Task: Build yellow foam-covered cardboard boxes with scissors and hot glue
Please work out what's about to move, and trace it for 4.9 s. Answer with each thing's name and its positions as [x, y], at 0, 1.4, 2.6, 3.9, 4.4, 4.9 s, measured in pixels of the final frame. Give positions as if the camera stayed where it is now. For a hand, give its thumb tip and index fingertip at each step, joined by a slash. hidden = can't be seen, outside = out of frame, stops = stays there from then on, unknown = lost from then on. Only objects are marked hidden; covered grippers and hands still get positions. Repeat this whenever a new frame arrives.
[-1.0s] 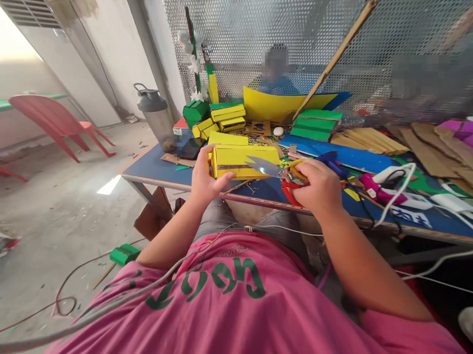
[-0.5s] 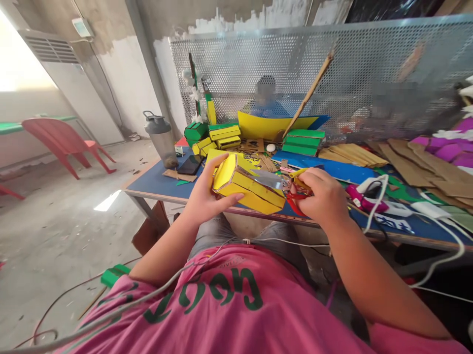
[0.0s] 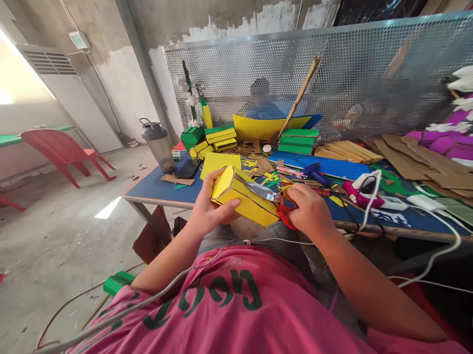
yellow foam-covered cardboard box: [244, 197] [241, 199] [245, 175] [244, 183] [227, 194] [245, 202]
scissors with red and yellow handles: [279, 199] [285, 204] [276, 179] [288, 175] [275, 177] [290, 192]
left hand: [240, 203]/[225, 173] [239, 211]/[223, 176] [240, 202]/[240, 178] [235, 180]/[237, 163] [207, 187]/[215, 169] [223, 220]/[224, 176]
right hand: [283, 196]/[287, 205] [278, 207]/[291, 213] [252, 189]/[263, 179] [265, 183]/[272, 181] [259, 189]/[264, 185] [285, 202]/[288, 194]

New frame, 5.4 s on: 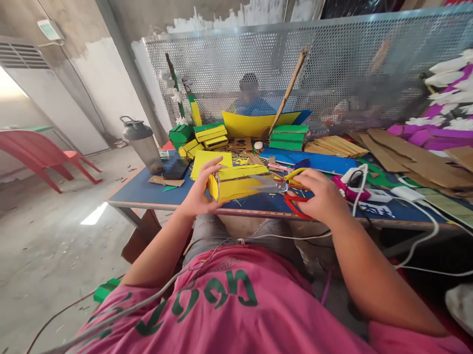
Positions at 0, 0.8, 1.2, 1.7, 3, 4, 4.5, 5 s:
yellow foam-covered cardboard box: [240, 183] [234, 182] [237, 186] [236, 189] [235, 188] [233, 189] stops
scissors with red and yellow handles: [286, 186] [287, 183] [288, 182] [282, 186] [292, 188] [294, 189] [300, 192] [299, 193]
left hand: [230, 206]/[221, 166] [219, 204]/[207, 160] [221, 209]/[213, 169] [217, 212]/[212, 171] [215, 210]/[210, 170] [211, 210]/[206, 169] stops
right hand: [288, 191]/[285, 182] [291, 186]/[289, 185] [294, 185]/[290, 182] [295, 187]/[292, 191] [300, 190]/[296, 189] [297, 191]/[304, 197] [307, 196]/[300, 194] [305, 199]/[300, 195]

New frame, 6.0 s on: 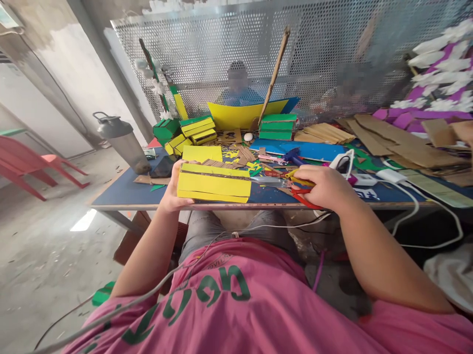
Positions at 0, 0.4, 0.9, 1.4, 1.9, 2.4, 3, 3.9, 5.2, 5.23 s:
right hand: [292, 184]/[293, 185] [290, 185]/[293, 187] [288, 186]/[290, 189] [289, 187]/[297, 192] [294, 194]/[294, 194] [290, 190]/[296, 193] [291, 189]/[298, 193] [288, 190]/[297, 193] [288, 189]/[292, 189] [289, 189]/[293, 189]

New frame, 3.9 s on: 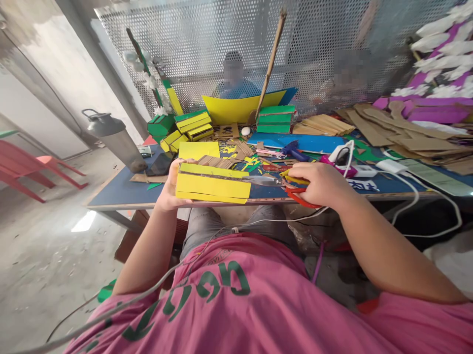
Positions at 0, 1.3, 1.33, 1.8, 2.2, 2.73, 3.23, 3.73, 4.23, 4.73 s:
scissors with red and yellow handles: [282, 181] [281, 179] [283, 180] [282, 179] [287, 180] [291, 182] [287, 180] [287, 184] [286, 187] [291, 183]
right hand: [287, 184]/[295, 187] [286, 183]/[290, 183] [287, 183]/[292, 183] [290, 179]/[295, 184] [298, 179]/[298, 183] [298, 182]/[301, 183] [294, 179]/[295, 183] [300, 182]/[300, 187] [297, 189]/[301, 193] [298, 182]/[303, 186]

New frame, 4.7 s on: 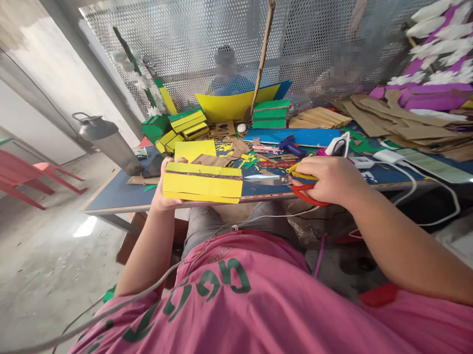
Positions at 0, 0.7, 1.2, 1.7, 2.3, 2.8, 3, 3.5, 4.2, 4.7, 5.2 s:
yellow foam-covered cardboard box: [205, 185] [206, 185] [206, 184] [201, 176] [170, 147] [157, 151] [168, 152] [160, 153] [160, 160] stops
scissors with red and yellow handles: [287, 178] [284, 183] [280, 182] [281, 177] [260, 166] stops
brown corrugated cardboard piece: [211, 161] [211, 161] [211, 161] [211, 161] [211, 161] [211, 161] [211, 161] [211, 161] [211, 161] [216, 166] [211, 138]
right hand: [294, 178]/[299, 181] [289, 185]/[295, 185] [292, 184]/[295, 186] [282, 183]/[288, 182] [262, 176]/[263, 167] stops

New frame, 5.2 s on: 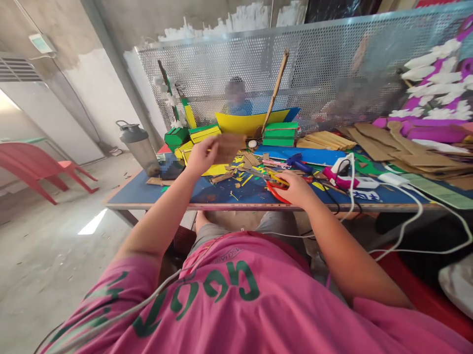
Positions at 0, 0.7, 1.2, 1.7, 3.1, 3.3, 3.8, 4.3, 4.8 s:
yellow foam-covered cardboard box: [194, 157] [194, 157] [205, 157] [221, 159] [225, 172] [225, 171] [228, 172] [211, 160] [208, 147]
scissors with red and yellow handles: [270, 178] [287, 169] [267, 131] [274, 138] [252, 153] [262, 143] [261, 146] [265, 142] [270, 139]
brown corrugated cardboard piece: [228, 148] [244, 155] [238, 135] [243, 142] [228, 150] [230, 149] [232, 150] [237, 147] [250, 148]
left hand: [222, 147]/[220, 143] [236, 165]/[228, 169] [203, 156]/[191, 146] [216, 171]/[210, 149] [214, 158]/[215, 154] [213, 158]/[215, 153] [214, 159]/[215, 153] [222, 160]/[217, 146] [236, 165]/[234, 147]
right hand: [272, 187]/[271, 179] [276, 175]/[283, 175] [248, 141]/[260, 141] [251, 147]/[262, 143] [241, 163]/[250, 150] [246, 152]/[258, 143] [246, 155]/[256, 148] [249, 150]/[260, 147] [253, 149]/[259, 144]

